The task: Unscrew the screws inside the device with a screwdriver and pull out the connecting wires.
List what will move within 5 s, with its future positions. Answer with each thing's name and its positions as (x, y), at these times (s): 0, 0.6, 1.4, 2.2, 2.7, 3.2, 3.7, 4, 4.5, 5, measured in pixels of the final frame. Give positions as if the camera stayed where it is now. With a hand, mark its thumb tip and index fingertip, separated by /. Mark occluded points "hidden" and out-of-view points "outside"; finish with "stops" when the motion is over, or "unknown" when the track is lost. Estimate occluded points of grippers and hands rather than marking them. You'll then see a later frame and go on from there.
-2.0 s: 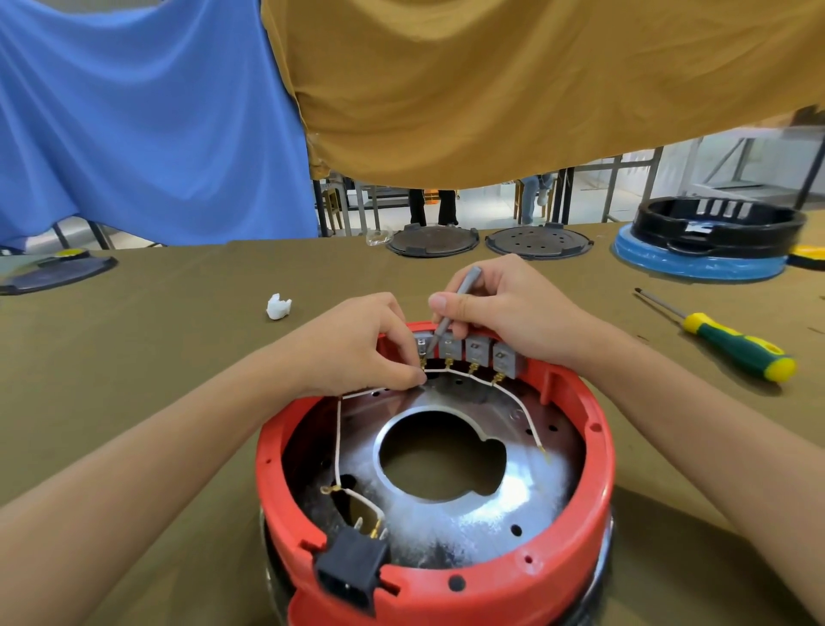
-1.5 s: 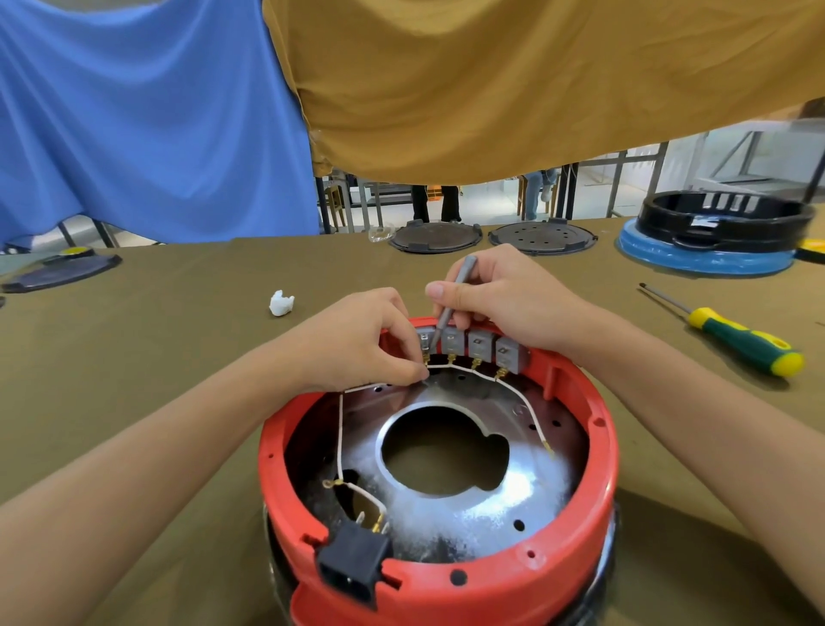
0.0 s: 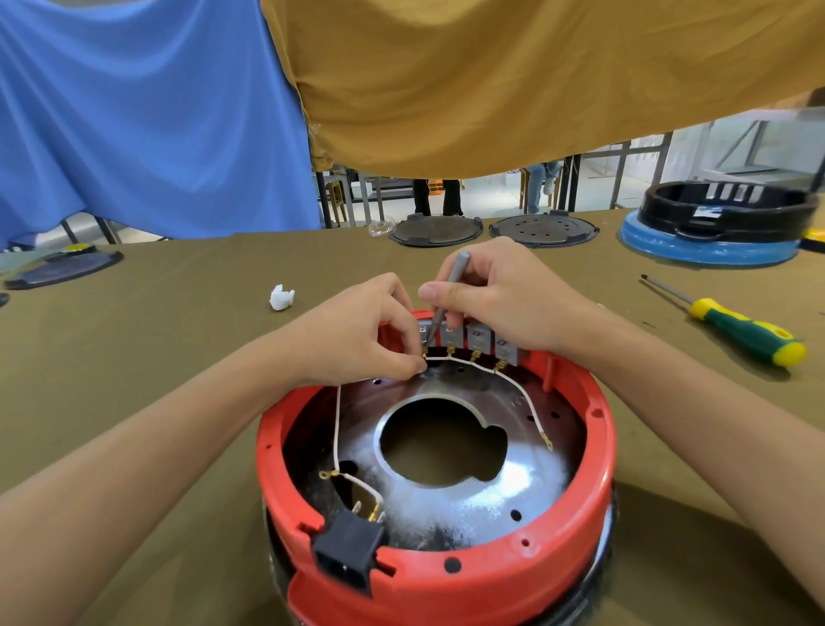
gray metal screwdriver bit: (446, 297) (449, 294) (448, 295) (447, 296) (461, 280) (460, 296) (455, 301) (457, 296) (453, 300) (456, 291)
left hand: (427, 365)/(416, 372) (428, 371)/(421, 373) (427, 371)/(414, 374) (414, 364)/(406, 360) (384, 324)/(404, 313) (429, 366)/(412, 366) (429, 363)/(419, 371) stops
right hand: (419, 284)/(435, 307) (419, 280)/(436, 304) (422, 279)/(436, 305) (420, 281)/(436, 308) (439, 269)/(448, 288) (437, 277)/(449, 302) (429, 289)/(441, 311) (429, 283)/(443, 305) (427, 290)/(440, 311) (427, 278)/(447, 302)

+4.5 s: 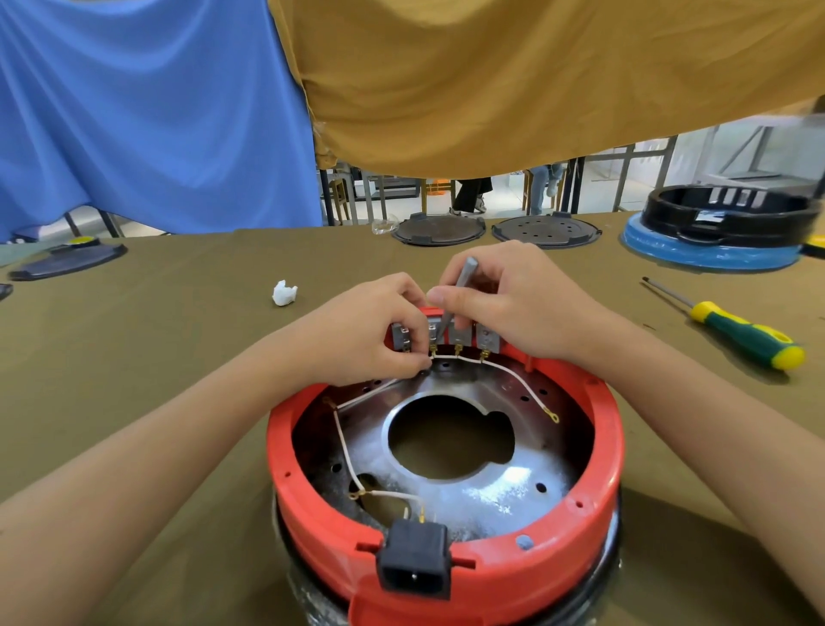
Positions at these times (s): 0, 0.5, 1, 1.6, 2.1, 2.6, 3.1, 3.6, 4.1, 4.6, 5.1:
gray metal screwdriver bit: (455, 298) (458, 289) (450, 299) (454, 298) (457, 294) (460, 291) (461, 292) (470, 299) (466, 316) (475, 307) (474, 298)
right hand: (430, 287)/(442, 309) (430, 276)/(449, 300) (422, 298)/(443, 317) (425, 291)/(447, 312) (430, 280)/(446, 301) (432, 281)/(446, 301) (435, 276)/(450, 301) (448, 310)/(450, 315) (446, 330)/(436, 334) (449, 319)/(453, 326) (438, 309)/(458, 322)

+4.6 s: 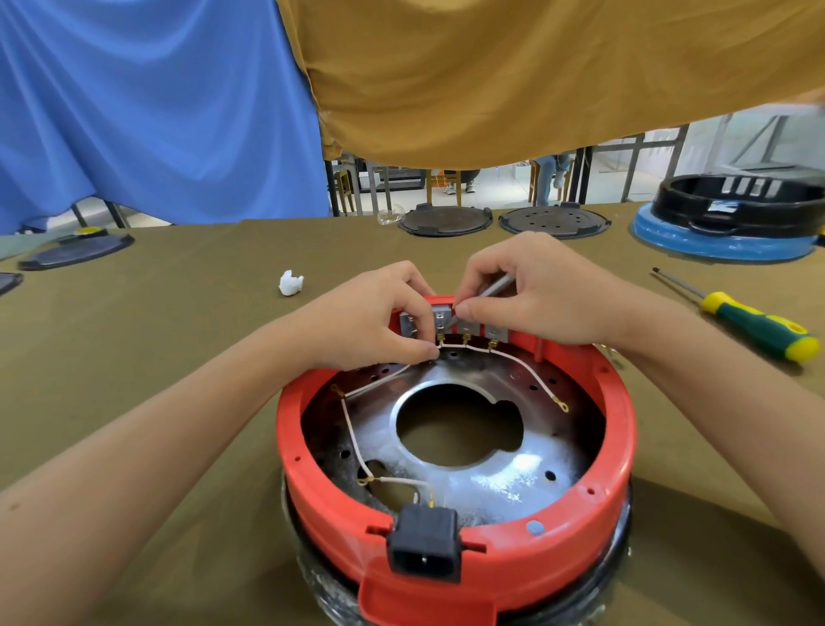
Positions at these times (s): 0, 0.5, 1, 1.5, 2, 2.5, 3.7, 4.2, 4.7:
gray metal screwdriver bit: (485, 296) (484, 287) (477, 288) (473, 287) (473, 285) (477, 292) (483, 296) (492, 277) (497, 280)
left hand: (440, 351)/(432, 356) (443, 352)/(436, 356) (442, 353)/(434, 355) (441, 352)/(436, 355) (441, 354)/(436, 356) (441, 354)/(436, 358) (445, 350)/(430, 350) (423, 316)/(429, 314) (449, 346)/(451, 319)
right hand: (458, 308)/(462, 315) (447, 298)/(467, 310) (435, 266)/(483, 302) (440, 266)/(479, 293) (439, 266)/(490, 293) (439, 267)/(484, 296) (444, 280)/(477, 300) (471, 251)/(482, 279) (484, 253)/(483, 280)

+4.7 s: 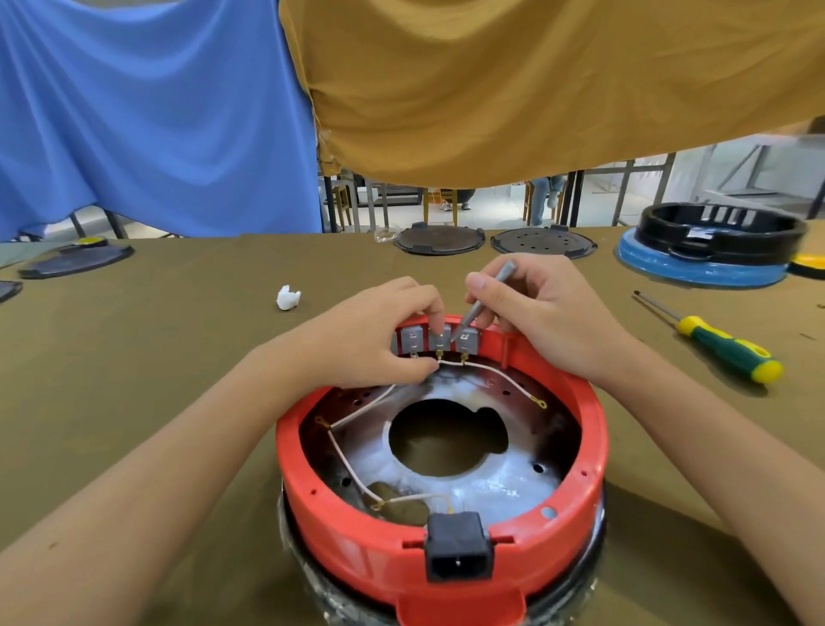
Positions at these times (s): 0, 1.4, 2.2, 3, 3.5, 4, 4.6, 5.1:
gray metal screwdriver bit: (482, 302) (465, 311) (466, 303) (465, 304) (466, 305) (466, 307) (470, 304) (464, 313)
left hand: (438, 363)/(440, 338) (438, 368)/(438, 371) stops
right hand: (470, 278)/(470, 302) (445, 299)/(451, 321) (447, 282)/(460, 310) (446, 281)/(459, 309) (444, 287)/(456, 312) (445, 292)/(456, 319) (453, 282)/(460, 311) (444, 297)/(455, 325)

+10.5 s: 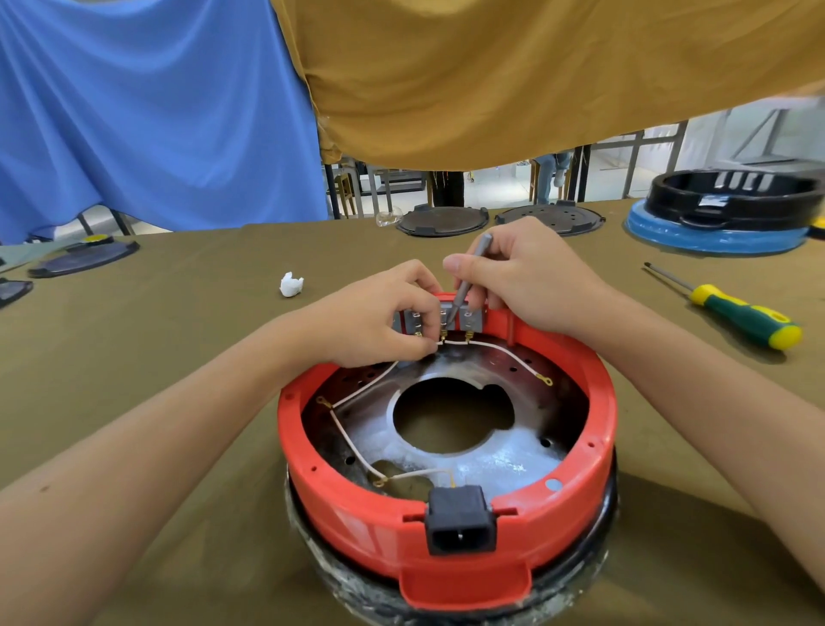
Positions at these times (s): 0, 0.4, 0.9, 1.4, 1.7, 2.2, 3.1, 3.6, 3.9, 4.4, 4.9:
right hand: (446, 257)/(461, 285) (449, 262)/(459, 290) (452, 281)/(465, 300) (455, 261)/(477, 293) (456, 261)/(477, 294) (452, 265)/(466, 295) (443, 263)/(463, 292) (450, 252)/(467, 288) (439, 262)/(461, 292) (450, 250)/(467, 284) (444, 253)/(464, 289)

